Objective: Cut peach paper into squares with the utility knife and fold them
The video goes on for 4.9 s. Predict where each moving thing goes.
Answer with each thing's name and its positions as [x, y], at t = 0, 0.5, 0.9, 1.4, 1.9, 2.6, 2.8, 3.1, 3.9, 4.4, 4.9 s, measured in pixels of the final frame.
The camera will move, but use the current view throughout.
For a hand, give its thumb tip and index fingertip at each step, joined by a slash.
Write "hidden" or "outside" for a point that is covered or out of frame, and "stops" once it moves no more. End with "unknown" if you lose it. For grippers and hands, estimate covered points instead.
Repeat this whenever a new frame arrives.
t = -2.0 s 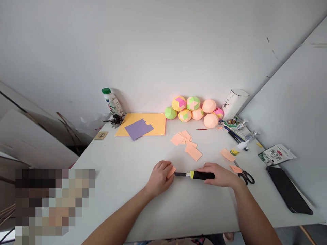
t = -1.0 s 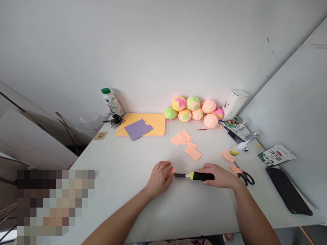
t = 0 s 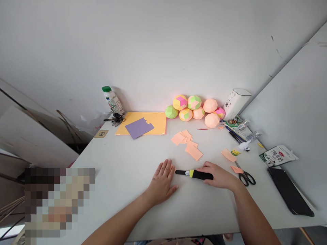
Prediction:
black and yellow utility knife: [195, 174] [194, 174] [191, 174] [195, 178] [195, 176] [191, 173] [191, 172] [189, 172] [185, 167] [191, 163] [195, 170]
left hand: [178, 186]/[176, 168] [179, 192]/[176, 167] [179, 193]/[175, 167] [182, 199]/[179, 170] stops
right hand: [206, 181]/[195, 170] [205, 182]/[194, 170] [202, 182]/[192, 171] [206, 185]/[194, 173] [206, 183]/[196, 172] [201, 180]/[193, 169] [200, 179]/[192, 168] [198, 178]/[191, 167] [193, 176]/[188, 165] [198, 171]/[194, 161] [206, 173]/[197, 166]

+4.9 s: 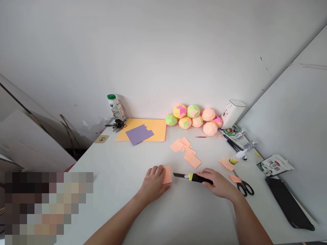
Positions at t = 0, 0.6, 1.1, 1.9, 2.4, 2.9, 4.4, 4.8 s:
black and yellow utility knife: [193, 178] [193, 181] [193, 181] [193, 182] [194, 184] [192, 184] [184, 176] [182, 174]
peach paper piece: [167, 175] [168, 175] [170, 174] [171, 176] [173, 177] stops
left hand: [168, 183]/[167, 174] [169, 182]/[169, 178] [169, 180]/[167, 183] [172, 183]/[172, 174] [177, 200]/[175, 172] [177, 203]/[175, 172] stops
right hand: [204, 181]/[195, 173] [204, 185]/[195, 178] [204, 185]/[195, 178] [204, 186]/[195, 178] [206, 190]/[196, 181] [204, 192]/[194, 182] [193, 183]/[187, 174] [190, 182]/[185, 173]

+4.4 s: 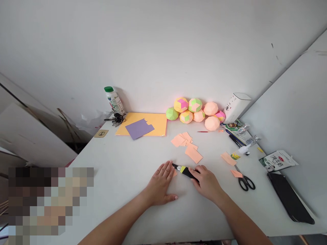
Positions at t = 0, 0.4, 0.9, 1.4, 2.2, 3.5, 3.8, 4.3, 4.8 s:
black and yellow utility knife: [185, 171] [183, 169] [186, 172] [186, 171] [196, 178] [194, 175] [195, 179] [194, 175] [196, 173]
peach paper square: hidden hidden hidden [163, 161] [139, 150] stops
left hand: [177, 199]/[176, 167] [177, 199]/[176, 167] [175, 183]/[173, 163] [160, 165]/[165, 156] [168, 174]/[172, 175] [170, 175]/[167, 179] [166, 172]/[167, 178] [166, 173]/[167, 179] [162, 174]/[171, 174]
right hand: [194, 178]/[188, 169] [191, 177]/[186, 168] [195, 178]/[189, 170] [196, 177]/[189, 170] [209, 180]/[199, 176] [206, 178]/[197, 173] [207, 180]/[198, 176] [206, 179]/[197, 173] [207, 176]/[199, 171]

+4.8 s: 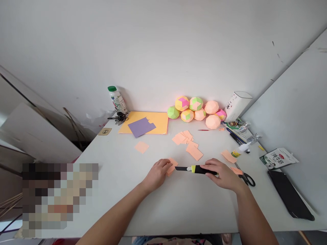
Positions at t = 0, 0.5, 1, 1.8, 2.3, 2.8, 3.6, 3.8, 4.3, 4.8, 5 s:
peach paper piece: [172, 166] [172, 167] [173, 166] [173, 169] [176, 175] [177, 174] stops
left hand: [163, 170]/[172, 170] [162, 170]/[166, 172] [162, 171]/[171, 171] [162, 173]/[175, 165] [166, 179]/[179, 174] [179, 190]/[178, 167] [181, 196]/[181, 169] unknown
right hand: [207, 173]/[199, 168] [206, 175]/[198, 171] [207, 173]/[199, 169] [206, 175]/[198, 170] [208, 178]/[198, 173] [209, 180]/[200, 174] [208, 179]/[199, 173] [207, 179]/[198, 172] [205, 176]/[196, 170] [202, 174]/[194, 169] [201, 173]/[193, 168]

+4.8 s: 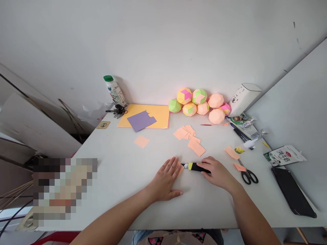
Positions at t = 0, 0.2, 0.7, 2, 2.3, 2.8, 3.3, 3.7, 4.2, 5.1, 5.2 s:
black and yellow utility knife: [194, 167] [194, 167] [191, 165] [193, 158] [193, 158] [193, 158] [193, 158] [194, 158] [207, 146] [210, 156] [211, 157]
peach paper piece: [180, 169] [180, 170] [180, 171] [170, 165] [167, 172] [167, 172] [165, 171] [165, 171] [168, 172] [167, 168] [164, 160]
peach paper square: hidden hidden hidden hidden [166, 166] [168, 166] [157, 150] [148, 143] [144, 145] stops
left hand: [183, 195]/[183, 165] [183, 195]/[182, 165] [183, 195]/[183, 165] [171, 171]/[169, 163] [166, 168]/[166, 161] [169, 164]/[159, 168] [153, 146]/[151, 155] [157, 155]/[155, 145] [169, 175]/[167, 170] [168, 167]/[165, 169] [163, 160]/[161, 160]
right hand: [205, 170]/[196, 165] [204, 170]/[196, 165] [201, 169]/[194, 163] [204, 164]/[197, 159] [204, 164]/[197, 158] [204, 165]/[197, 159] [204, 165]/[197, 159] [204, 164]/[197, 159] [217, 155]/[212, 149] [222, 161]/[215, 160] [222, 161]/[215, 160]

